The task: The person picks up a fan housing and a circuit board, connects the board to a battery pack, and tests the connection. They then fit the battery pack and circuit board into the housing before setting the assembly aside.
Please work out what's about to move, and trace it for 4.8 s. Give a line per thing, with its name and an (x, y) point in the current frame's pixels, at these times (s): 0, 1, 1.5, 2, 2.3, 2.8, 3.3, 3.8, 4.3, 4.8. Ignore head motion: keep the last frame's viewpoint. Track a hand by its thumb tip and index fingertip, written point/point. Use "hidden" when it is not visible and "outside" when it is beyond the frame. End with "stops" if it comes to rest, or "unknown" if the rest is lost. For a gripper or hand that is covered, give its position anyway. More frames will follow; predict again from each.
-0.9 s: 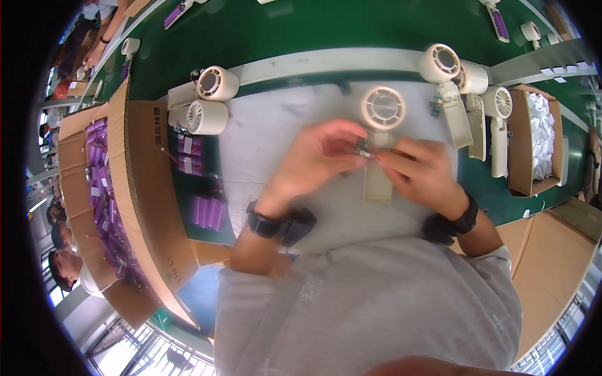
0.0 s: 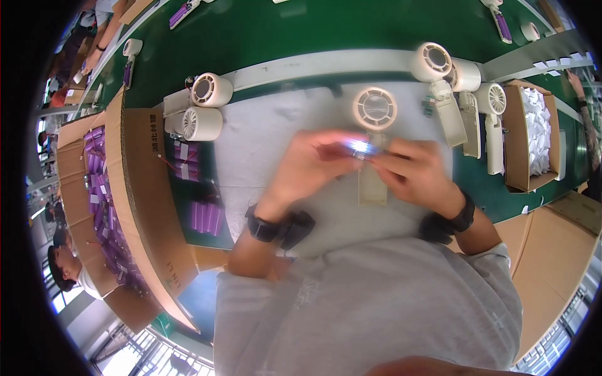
small green circuit board: (360, 148) (378, 150) (378, 151) (377, 149) (378, 149) (379, 149) (378, 155) (378, 153) (382, 155) (369, 143)
purple battery pack: hidden (404, 164) (405, 164) (405, 163) (406, 164) (410, 165) (408, 173) (408, 172) (407, 174) (400, 152)
left hand: (355, 166)/(364, 139) (358, 165)/(370, 145) (360, 165)/(372, 147) (359, 162)/(370, 146) (359, 162)/(370, 147) (360, 163)/(372, 146) (359, 167)/(374, 140) (359, 161)/(378, 142) (364, 160)/(386, 149) (352, 154)/(372, 135)
right hand: (381, 166)/(374, 161) (378, 164)/(378, 139) (379, 165)/(378, 141) (378, 163)/(376, 137) (379, 161)/(375, 137) (383, 159)/(382, 142) (385, 163)/(385, 151) (383, 159)/(388, 148) (390, 189)/(386, 145) (410, 162)/(400, 143)

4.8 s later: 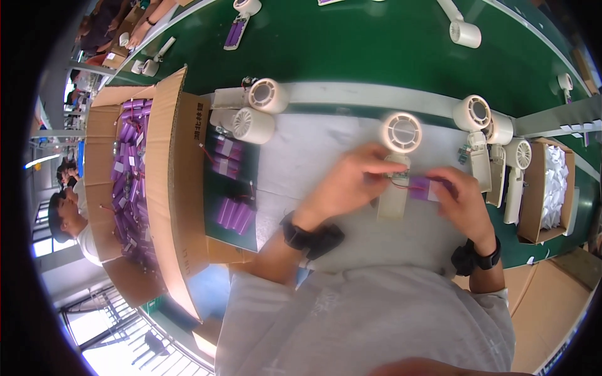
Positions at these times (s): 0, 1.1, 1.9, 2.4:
small green circuit board: (400, 176) (403, 173) (387, 165) (374, 156)
purple battery pack: (425, 189) (425, 185) (413, 179) (408, 174)
left hand: (381, 183)/(404, 169) (390, 178)/(409, 166) (372, 170)/(390, 156) (360, 164)/(376, 150)
right hand: (432, 199)/(426, 180) (437, 196)/(436, 190) (437, 191)/(437, 183) (436, 187)/(441, 160)

